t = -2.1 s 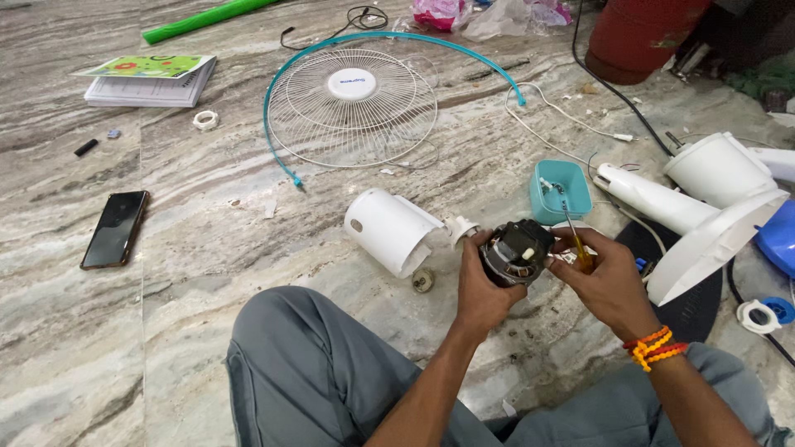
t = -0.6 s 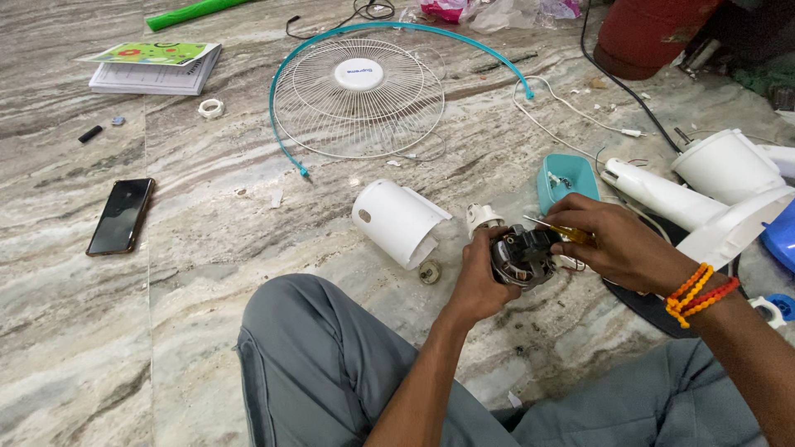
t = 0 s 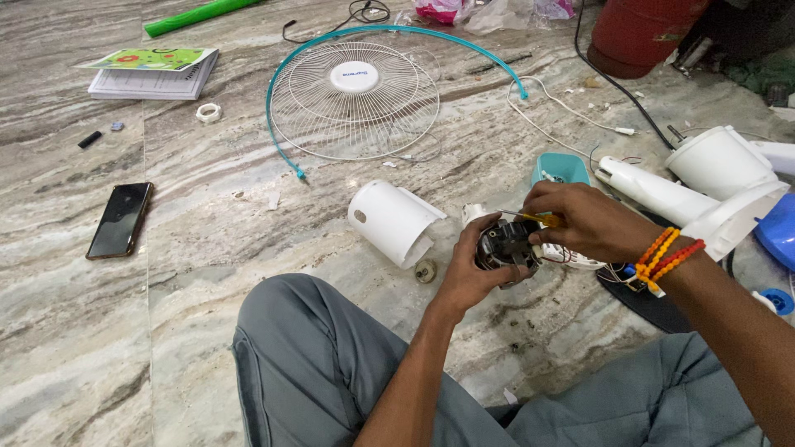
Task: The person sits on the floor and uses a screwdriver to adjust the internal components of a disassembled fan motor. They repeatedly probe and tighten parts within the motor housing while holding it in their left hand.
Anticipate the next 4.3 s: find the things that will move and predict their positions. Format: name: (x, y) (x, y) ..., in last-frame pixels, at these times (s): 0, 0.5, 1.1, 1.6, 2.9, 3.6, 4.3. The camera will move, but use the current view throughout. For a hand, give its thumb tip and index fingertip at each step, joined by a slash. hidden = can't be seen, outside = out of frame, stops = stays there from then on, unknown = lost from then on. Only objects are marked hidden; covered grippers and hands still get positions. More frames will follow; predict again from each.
black and metal fan motor: (507, 248) (506, 248) (510, 247) (513, 245) (524, 252) (508, 249) (511, 248)
yellow-handled screwdriver: (537, 217) (534, 214) (536, 218) (547, 217) (556, 289) (563, 295) (586, 232)
left hand: (525, 276)/(499, 218) (522, 265)/(504, 222) (537, 272)/(506, 224) (537, 274)/(506, 225) (543, 289)/(516, 224) (512, 269)/(498, 219) (510, 267)/(505, 218)
right hand: (527, 244)/(525, 221) (526, 242)/(518, 219) (525, 244)/(518, 217) (533, 246)/(529, 217) (562, 305)/(563, 298) (562, 309)/(567, 306) (561, 246)/(558, 236)

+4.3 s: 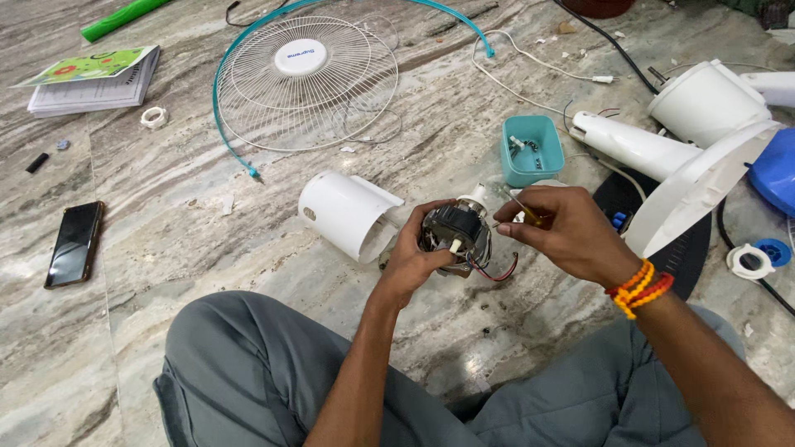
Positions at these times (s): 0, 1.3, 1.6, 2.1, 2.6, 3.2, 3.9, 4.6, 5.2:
black and metal fan motor: (456, 236) (457, 234) (459, 234) (459, 234) (457, 236) (452, 233) (462, 248) stops
yellow-handled screwdriver: (527, 211) (516, 213) (518, 212) (518, 207) (549, 205) (549, 213) (550, 190) (533, 205) (522, 203)
left hand: (454, 257)/(450, 204) (457, 255)/(453, 202) (456, 256)/(454, 203) (456, 256)/(453, 201) (451, 257)/(452, 206) (452, 250)/(432, 204) (455, 272)/(453, 212) (462, 275)/(460, 213) (459, 274)/(460, 213)
right hand: (501, 230)/(500, 219) (492, 233)/(490, 224) (493, 233)/(491, 227) (503, 224)/(497, 212) (551, 220)/(540, 203) (546, 225)/(546, 207) (551, 195)/(566, 154) (530, 216)/(535, 173) (516, 218)/(516, 160)

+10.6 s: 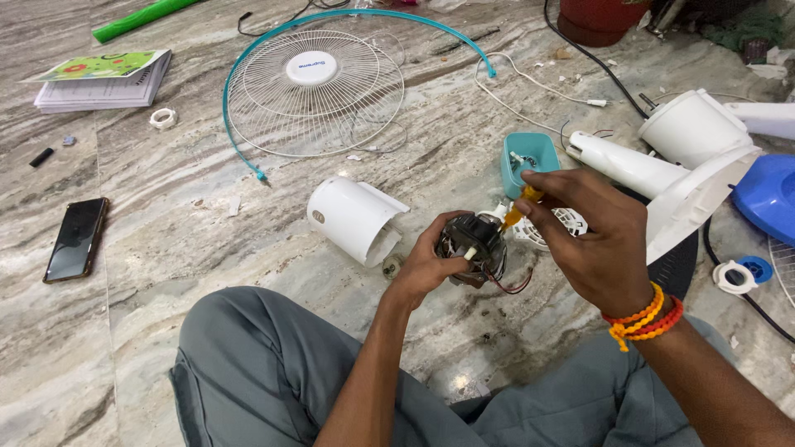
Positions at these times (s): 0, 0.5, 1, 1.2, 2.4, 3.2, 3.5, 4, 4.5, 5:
yellow-handled screwdriver: (515, 215) (516, 214) (517, 215) (522, 216) (517, 211) (520, 215) (518, 219) (521, 213) (528, 231) (522, 233)
right hand: (521, 210)/(525, 174) (515, 204)/(515, 167) (526, 206)/(520, 170) (527, 204)/(529, 169) (528, 201)/(522, 168) (524, 203)/(527, 172) (514, 207)/(522, 177) (518, 209)/(523, 170) (492, 251)/(506, 222) (494, 247)/(499, 225)

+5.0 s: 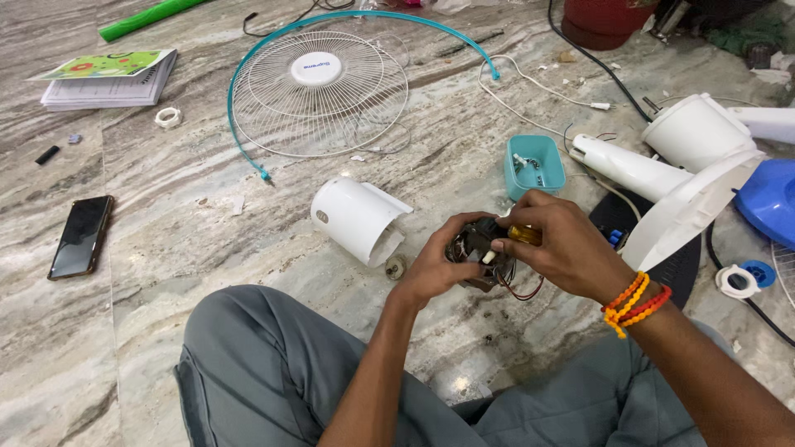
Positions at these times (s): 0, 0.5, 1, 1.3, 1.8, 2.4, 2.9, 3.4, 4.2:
yellow-handled screwdriver: (523, 233) (518, 237) (556, 218) (558, 216) (573, 199) (529, 237) (529, 242) stops
left hand: (480, 271)/(486, 219) (486, 240)/(490, 223) (477, 230)/(480, 223) (479, 230)/(478, 221) stops
right hand: (496, 248)/(500, 225) (492, 255)/(495, 231) (530, 219)/(528, 195) (555, 207)/(561, 198) (567, 179)/(562, 184) (504, 246)/(502, 240) (504, 254)/(501, 244) (503, 254)/(499, 241) (507, 248)/(505, 230)

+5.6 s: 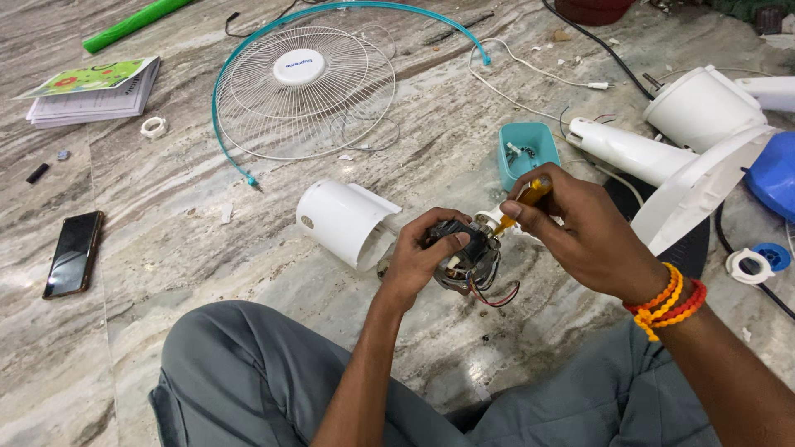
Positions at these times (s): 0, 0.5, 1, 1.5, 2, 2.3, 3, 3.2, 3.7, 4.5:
yellow-handled screwdriver: (517, 210) (513, 211) (502, 209) (504, 211) (501, 214) (497, 214) (498, 208) (502, 210) (498, 213) (491, 208)
right hand: (507, 210)/(516, 202) (505, 212)/(510, 206) (485, 217)/(490, 169) (513, 202)/(506, 155) (502, 205)/(503, 169) (497, 196)/(493, 160) (505, 191)/(499, 158) (501, 191)/(503, 154) (502, 189)/(497, 156) (495, 195)/(486, 148)

